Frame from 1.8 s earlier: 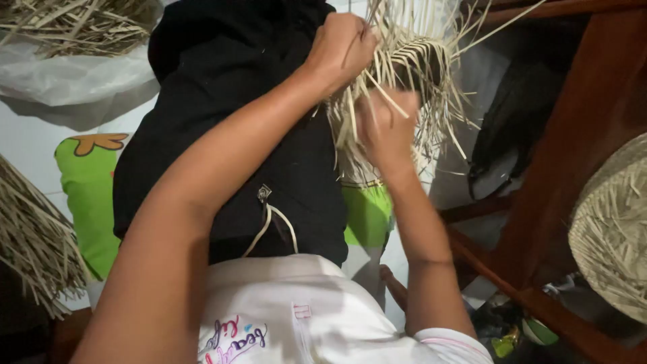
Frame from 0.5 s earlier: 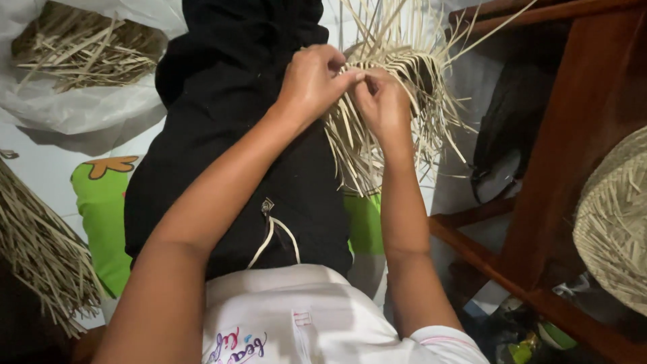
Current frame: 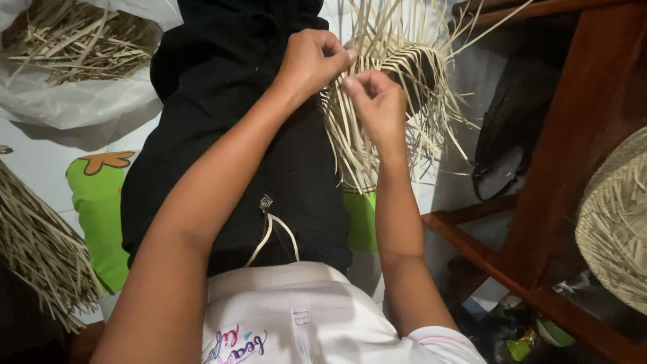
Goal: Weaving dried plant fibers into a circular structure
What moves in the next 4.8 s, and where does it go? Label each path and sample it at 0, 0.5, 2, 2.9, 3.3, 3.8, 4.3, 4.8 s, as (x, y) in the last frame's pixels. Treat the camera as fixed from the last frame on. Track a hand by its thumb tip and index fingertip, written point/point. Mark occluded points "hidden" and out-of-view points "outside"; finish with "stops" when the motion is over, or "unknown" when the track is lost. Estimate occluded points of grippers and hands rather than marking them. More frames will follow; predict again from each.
partly woven straw hat with loose strands: (392, 83) (393, 82) (403, 86) (404, 85) (401, 87) (403, 90) (389, 93) (398, 92)
left hand: (352, 54)/(341, 65) (345, 56)/(333, 64) (383, 57)/(376, 62) (389, 37)/(348, 49) (387, 61)/(359, 60) (392, 51)/(385, 49) (368, 50)/(367, 36) (368, 68)/(374, 54)
right hand: (348, 81)/(348, 87) (351, 87)/(346, 88) (437, 79)/(457, 68) (345, 115)/(345, 133) (373, 160)/(362, 157) (451, 78)/(475, 58) (411, 107)/(429, 89) (430, 96)/(439, 73)

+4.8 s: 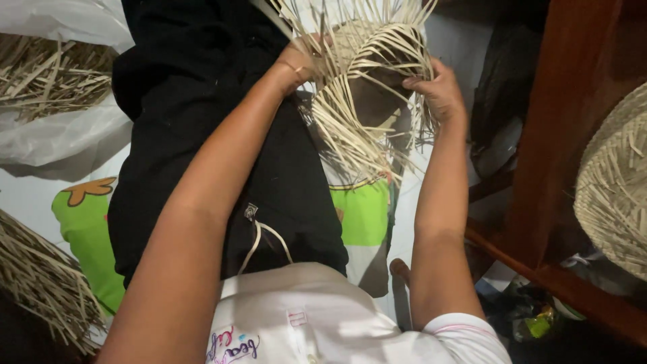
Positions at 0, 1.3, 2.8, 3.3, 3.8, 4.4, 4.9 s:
partly woven straw hat with loose strands: (372, 83) (367, 82) (362, 82) (359, 83) (359, 73) (362, 76) (372, 95)
left hand: (339, 62)/(344, 46) (319, 66)/(306, 85) (338, 69)/(322, 49) (337, 51)/(310, 53) (304, 60)/(286, 54) (275, 29)/(277, 38) (270, 39)/(276, 38)
right hand: (404, 83)/(412, 58) (343, 56)/(346, 54) (333, 55)/(340, 24) (336, 57)/(342, 59) (269, 97)/(253, 91) (393, 93)/(440, 72) (357, 115)/(404, 81)

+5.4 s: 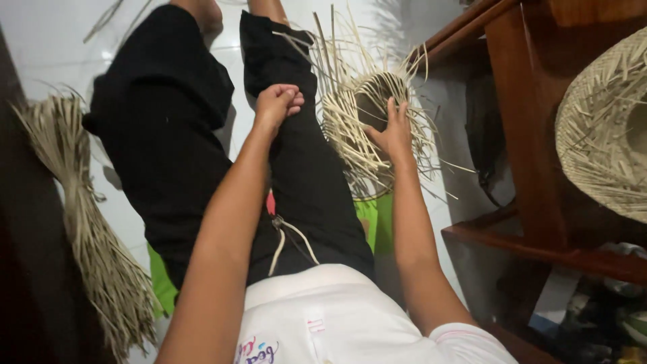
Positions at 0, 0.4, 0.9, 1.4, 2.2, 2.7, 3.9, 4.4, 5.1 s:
partly woven straw hat with loose strands: (374, 111) (371, 110) (368, 104) (360, 115) (359, 117) (363, 113) (364, 106) (373, 63) (364, 87)
left hand: (292, 93)/(297, 90) (293, 91)/(298, 90) (290, 71)/(299, 70) (328, 88)/(333, 90) (340, 88)/(335, 89) (326, 92)/(323, 92) (327, 84)/(328, 84) outside (324, 74)/(320, 73)
right hand: (365, 130)/(392, 98) (368, 132)/(390, 99) (394, 121)/(403, 112) (383, 107)/(402, 98) (383, 114)/(391, 107) (393, 106)/(397, 104) (395, 102)/(399, 102) (396, 97)/(420, 86) (344, 73)/(348, 68)

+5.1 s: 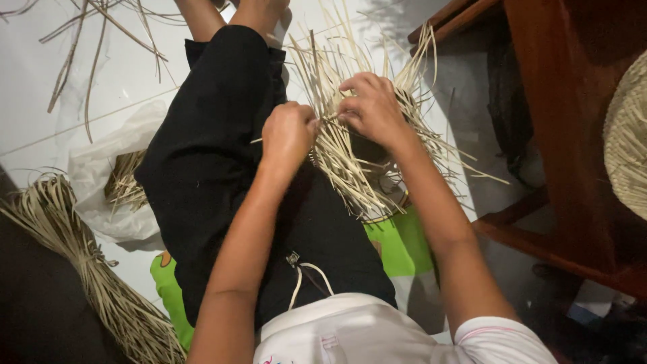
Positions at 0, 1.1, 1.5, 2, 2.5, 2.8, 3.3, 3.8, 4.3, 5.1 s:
left hand: (316, 124)/(311, 124) (300, 119)/(306, 117) (297, 119)/(302, 117) (303, 124)/(312, 116) (308, 124)/(311, 116) (308, 119)/(310, 117) (305, 119)/(312, 114) (305, 116)/(309, 115) stops
right hand: (339, 118)/(342, 113) (308, 123)/(308, 116) (305, 112)/(312, 115) (304, 112)/(313, 121) (304, 106)/(311, 108) (321, 112)/(315, 109) (310, 106)/(310, 111) (307, 88)/(316, 115) (312, 132)/(314, 130) (319, 120)/(326, 112)

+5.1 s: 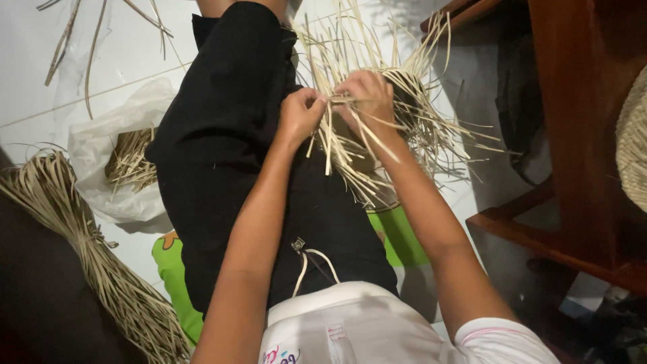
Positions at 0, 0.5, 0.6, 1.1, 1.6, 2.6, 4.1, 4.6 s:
left hand: (321, 99)/(322, 100) (326, 100)/(325, 107) (326, 103)/(318, 109) (321, 100)/(321, 102) (324, 100)/(312, 110) (330, 94)/(327, 102) (330, 101)/(327, 105) (331, 100)/(334, 94)
right hand: (331, 104)/(338, 96) (331, 97)/(325, 98) (329, 89)/(328, 84) (324, 98)/(329, 96) (328, 90)/(329, 87) (327, 93)/(338, 89) (331, 70)/(340, 75) (336, 102)/(334, 90)

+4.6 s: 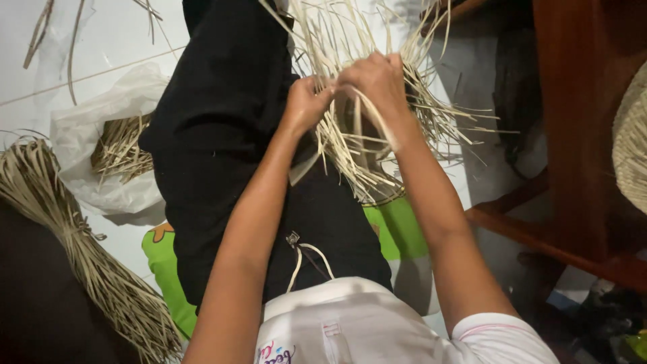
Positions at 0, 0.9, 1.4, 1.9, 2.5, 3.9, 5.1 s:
left hand: (332, 89)/(335, 84) (337, 91)/(340, 82) (343, 87)/(339, 92) (346, 88)/(340, 93) stops
right hand: (338, 92)/(336, 79) (342, 67)/(349, 59) (341, 94)/(350, 89) (367, 77)/(355, 61) (361, 32)/(340, 45) (367, 110)/(369, 105) (361, 76)/(364, 82)

